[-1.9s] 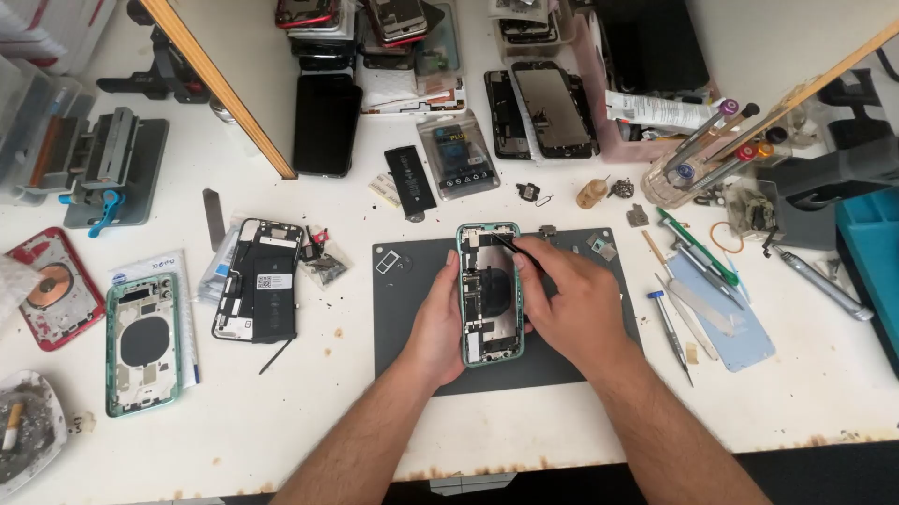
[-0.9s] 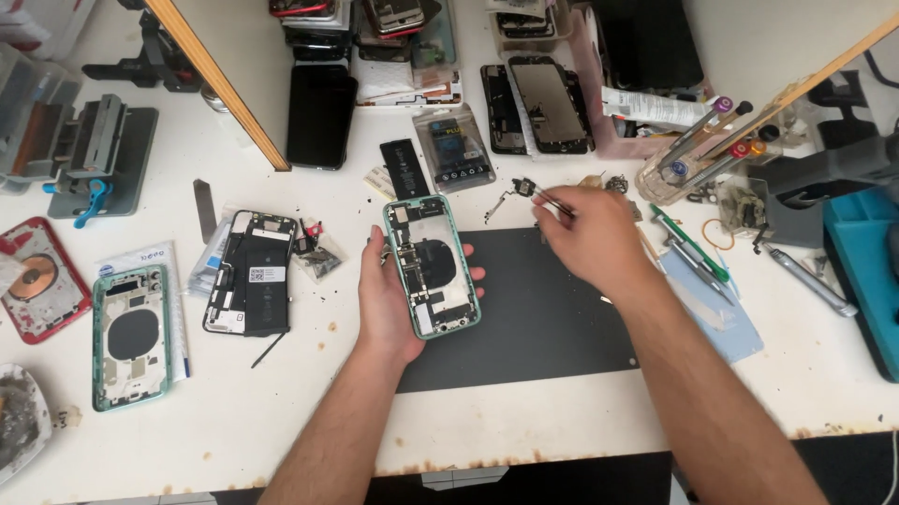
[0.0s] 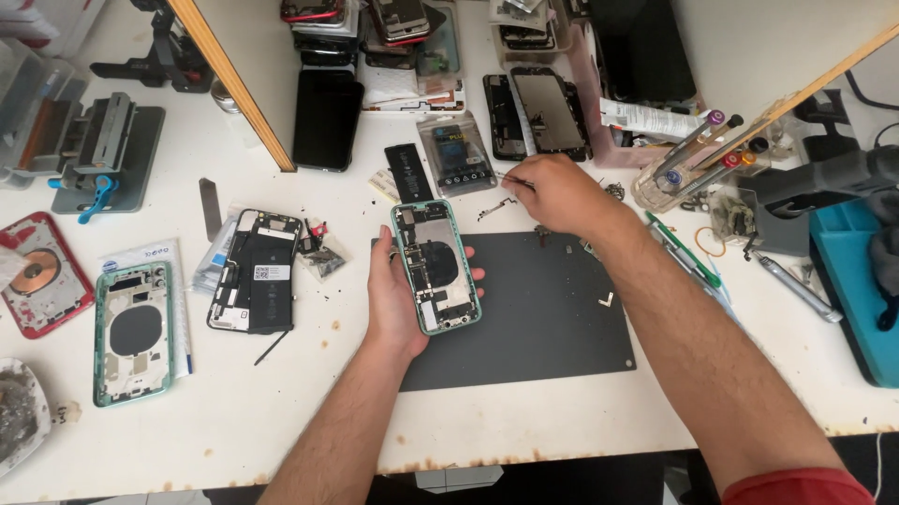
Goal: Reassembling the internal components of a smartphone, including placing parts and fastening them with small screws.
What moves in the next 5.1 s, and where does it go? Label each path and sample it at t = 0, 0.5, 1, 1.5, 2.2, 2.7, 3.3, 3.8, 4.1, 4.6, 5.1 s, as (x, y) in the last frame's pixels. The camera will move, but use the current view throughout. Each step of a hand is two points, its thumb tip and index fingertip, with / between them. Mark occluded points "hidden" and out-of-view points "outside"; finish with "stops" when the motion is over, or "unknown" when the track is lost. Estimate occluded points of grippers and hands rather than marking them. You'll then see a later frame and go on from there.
open green phone chassis with logic board: (435, 267) (435, 267) (439, 267) (441, 268) (445, 270) (446, 270) (445, 270) (467, 282) (483, 299) (492, 306) (497, 286)
black tweezers: (514, 180) (503, 188) (587, 211) (643, 260) (608, 244) (593, 247) (593, 248) (613, 246) (580, 245) (583, 251) (577, 256)
thin silver flex cable strip: (496, 208) (489, 209) (544, 201) (613, 288) (587, 278) (575, 278) stops
left hand: (384, 223)/(443, 242) (389, 223)/(448, 242) (395, 224)/(457, 240) (399, 226)/(461, 240) (409, 227)/(463, 240) (411, 227)/(464, 240) (414, 228)/(464, 240) (436, 233)/(495, 253) (454, 243)/(513, 273) (464, 258)/(513, 270) (494, 331)/(473, 253)
right hand: (510, 186)/(501, 182) (503, 204)/(499, 196) (568, 219)/(556, 217) (623, 281)/(616, 269) (592, 274)/(589, 266) (581, 274)/(580, 266) (581, 273)/(581, 266) (584, 258)/(584, 251) (555, 251)/(548, 246) (556, 267)/(545, 256) (549, 278)/(541, 262)

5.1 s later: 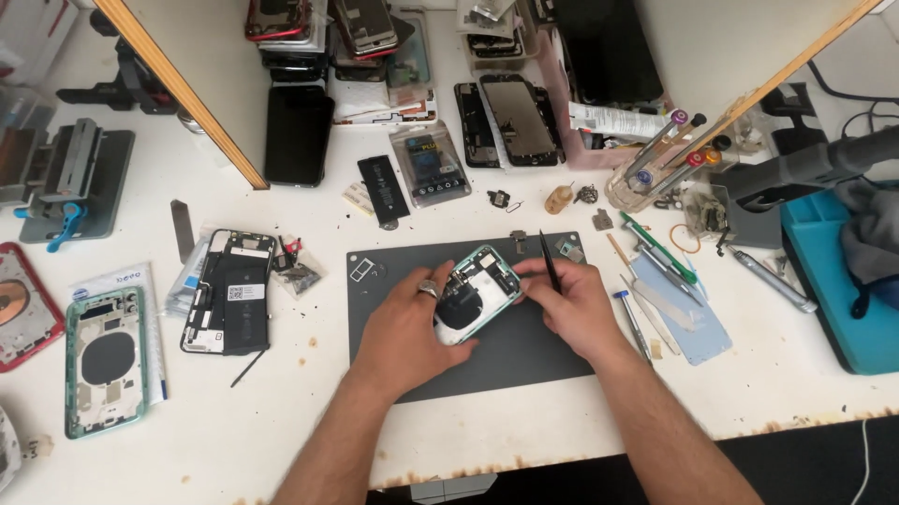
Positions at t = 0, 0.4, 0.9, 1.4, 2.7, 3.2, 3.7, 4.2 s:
open green phone chassis with logic board: (471, 296) (470, 304) (472, 309) (465, 318) stops
black tweezers: (549, 262) (546, 256) (546, 263) (549, 262) (570, 247) (714, 250) (729, 298) (737, 302)
left hand: (468, 341)/(445, 264) (457, 339)/(463, 268) (464, 345)/(460, 271) (467, 365)/(453, 298) (475, 368)/(455, 299) (484, 344)/(456, 283) (452, 298)/(437, 302) (443, 295)/(433, 304)
right hand: (523, 285)/(515, 270) (527, 272)/(517, 265) (520, 273)/(513, 265) (524, 262)/(522, 266) (570, 256)/(560, 241) (710, 271)/(711, 254) (733, 310)/(733, 294) (737, 311)/(737, 294)

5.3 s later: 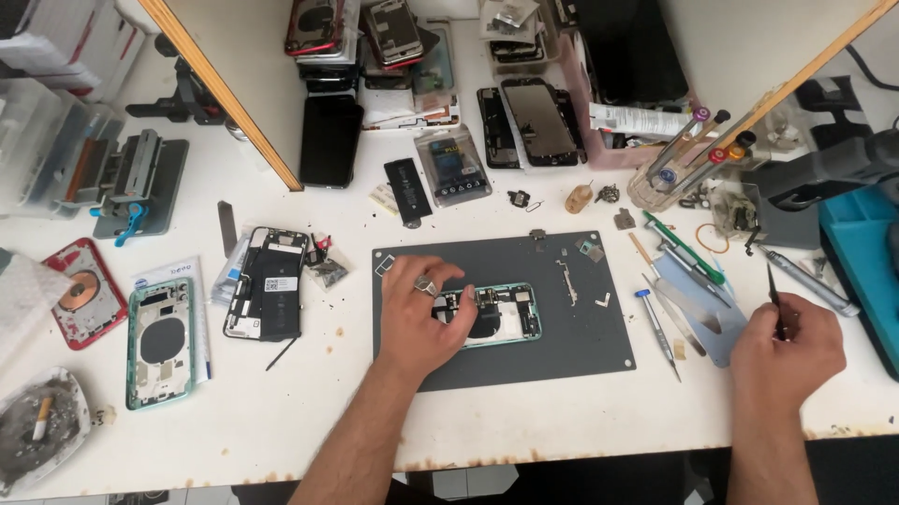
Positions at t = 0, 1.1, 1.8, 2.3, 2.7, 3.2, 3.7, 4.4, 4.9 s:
open green phone chassis with logic board: (482, 316) (483, 317) (484, 318) (489, 315) (497, 313) (500, 309) stops
black tweezers: (775, 302) (713, 287) (713, 297) stops
left hand: (466, 285)/(456, 285) (489, 357)/(473, 292) (488, 357)/(476, 292) (481, 354)/(479, 286) (487, 342)/(487, 277) (491, 337)/(490, 274) (491, 337)/(485, 275) stops
right hand: (777, 309)/(781, 294) (729, 301)/(728, 284) (728, 305)/(728, 284) (558, 342)/(562, 305) (553, 334)/(552, 300) (559, 325)/(550, 298) (556, 323)/(555, 287) (554, 324)/(555, 289) (552, 320)/(538, 298)

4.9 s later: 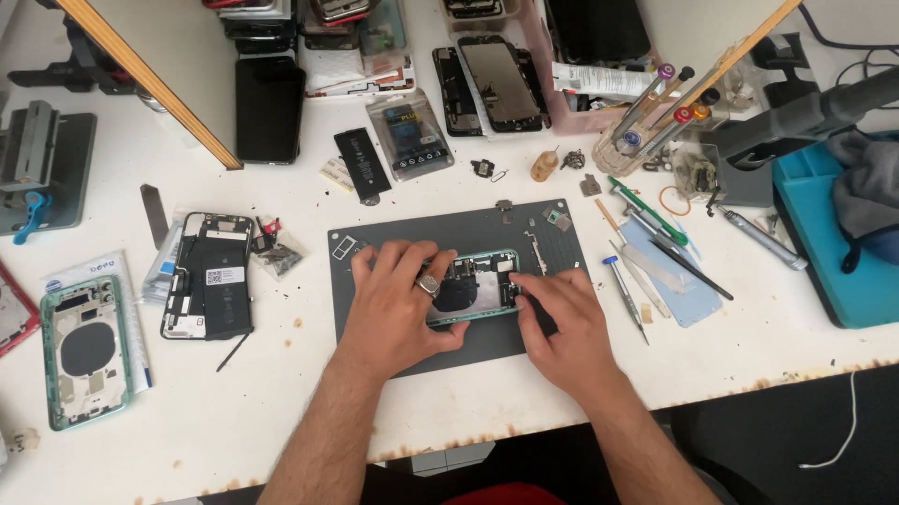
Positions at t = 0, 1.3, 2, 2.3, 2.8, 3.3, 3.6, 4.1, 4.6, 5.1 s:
open green phone chassis with logic board: (462, 286) (457, 295) (456, 295) (456, 293) (456, 295) (456, 295) (454, 295) (455, 295) (454, 297) (447, 297)
flat metal pry tool: (641, 281) (641, 281) (641, 281) (641, 281) (641, 281) (641, 281) (641, 278) (648, 257) (521, 298) (516, 292)
left hand: (460, 322)/(448, 257) (460, 331)/(438, 272) (464, 332)/(440, 271) (463, 332)/(440, 271) (463, 331)/(439, 271) (461, 330)/(439, 270) (460, 331)/(440, 270) (463, 333)/(440, 275) (462, 333)/(449, 270) (489, 325)/(481, 271)
right hand: (522, 297)/(508, 276) (672, 246)/(673, 219) (488, 293)/(502, 284) (490, 287)/(500, 287) (561, 268)/(557, 258) (648, 295)/(656, 278) (643, 296)/(653, 285) (661, 277)/(658, 260) (540, 300)/(529, 286) (539, 298)/(528, 291)

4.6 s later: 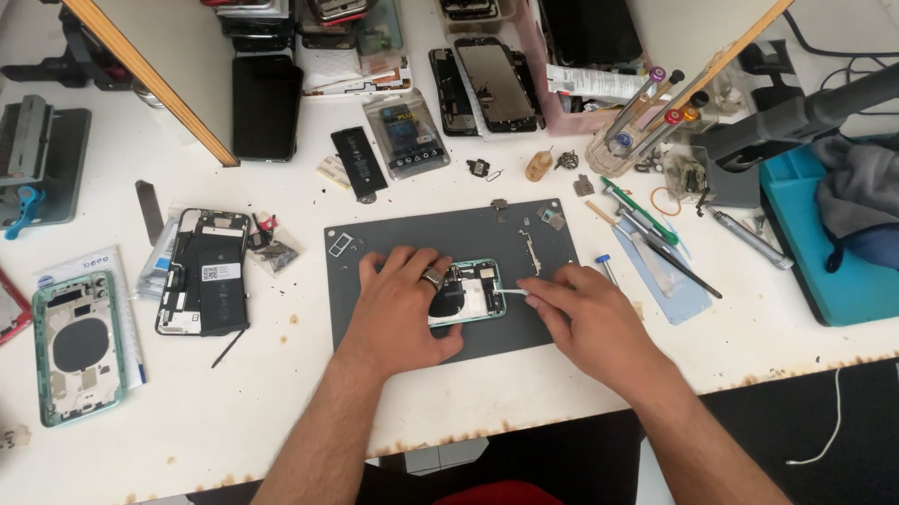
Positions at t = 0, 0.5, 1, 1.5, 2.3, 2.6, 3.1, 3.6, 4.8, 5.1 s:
left hand: (456, 328)/(444, 267) (483, 321)/(476, 268) (480, 321)/(479, 289) stops

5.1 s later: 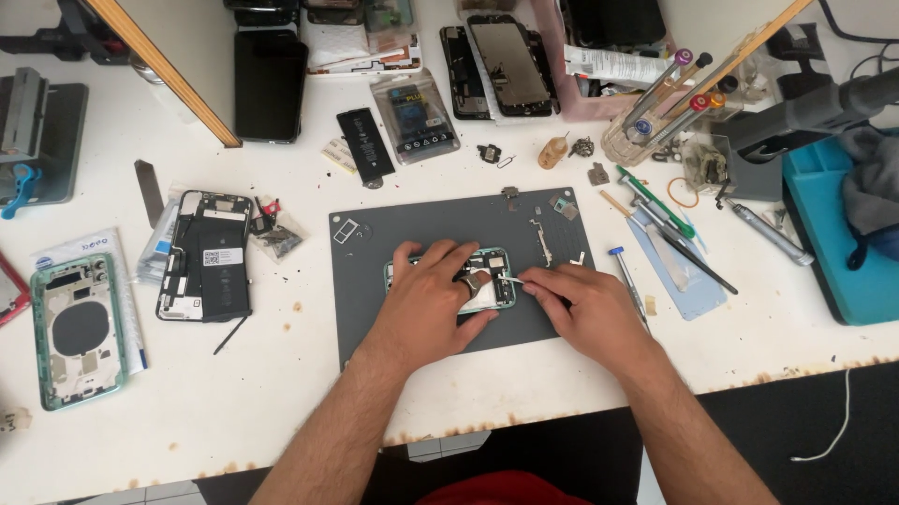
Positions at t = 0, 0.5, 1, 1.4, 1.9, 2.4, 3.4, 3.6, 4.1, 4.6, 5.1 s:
flat metal pry tool: (517, 279) (518, 280) (518, 280) (533, 280) (523, 281) (548, 267) (592, 243) (585, 245) (584, 238) (587, 177) (666, 180)
small L-shaped metal bracket: (579, 260) (579, 260) (579, 260) (579, 260) (579, 260) (579, 260) (579, 260) (580, 259) (584, 258) (575, 210) (562, 210)
tiny black phone component: hidden hidden hidden hidden (484, 269) (552, 261) (595, 268) stops
left hand: (487, 312)/(483, 282) (479, 285)/(480, 283) (477, 281)/(485, 276) (475, 262)/(477, 265) (483, 268)/(491, 264) (484, 271)/(494, 260) (465, 265)/(466, 262) (465, 266)/(464, 265) (457, 264)/(458, 265) (452, 261)/(455, 263) (448, 259)/(451, 260)
right hand: (528, 283)/(519, 274) (529, 284)/(521, 273) (529, 284)/(522, 274) (534, 287)/(530, 268) (501, 283)/(496, 267) (557, 267)/(552, 255) (604, 268)/(607, 254) (591, 268)/(592, 251) (587, 270)/(587, 260) (580, 210)/(581, 198) (674, 192)/(673, 185)

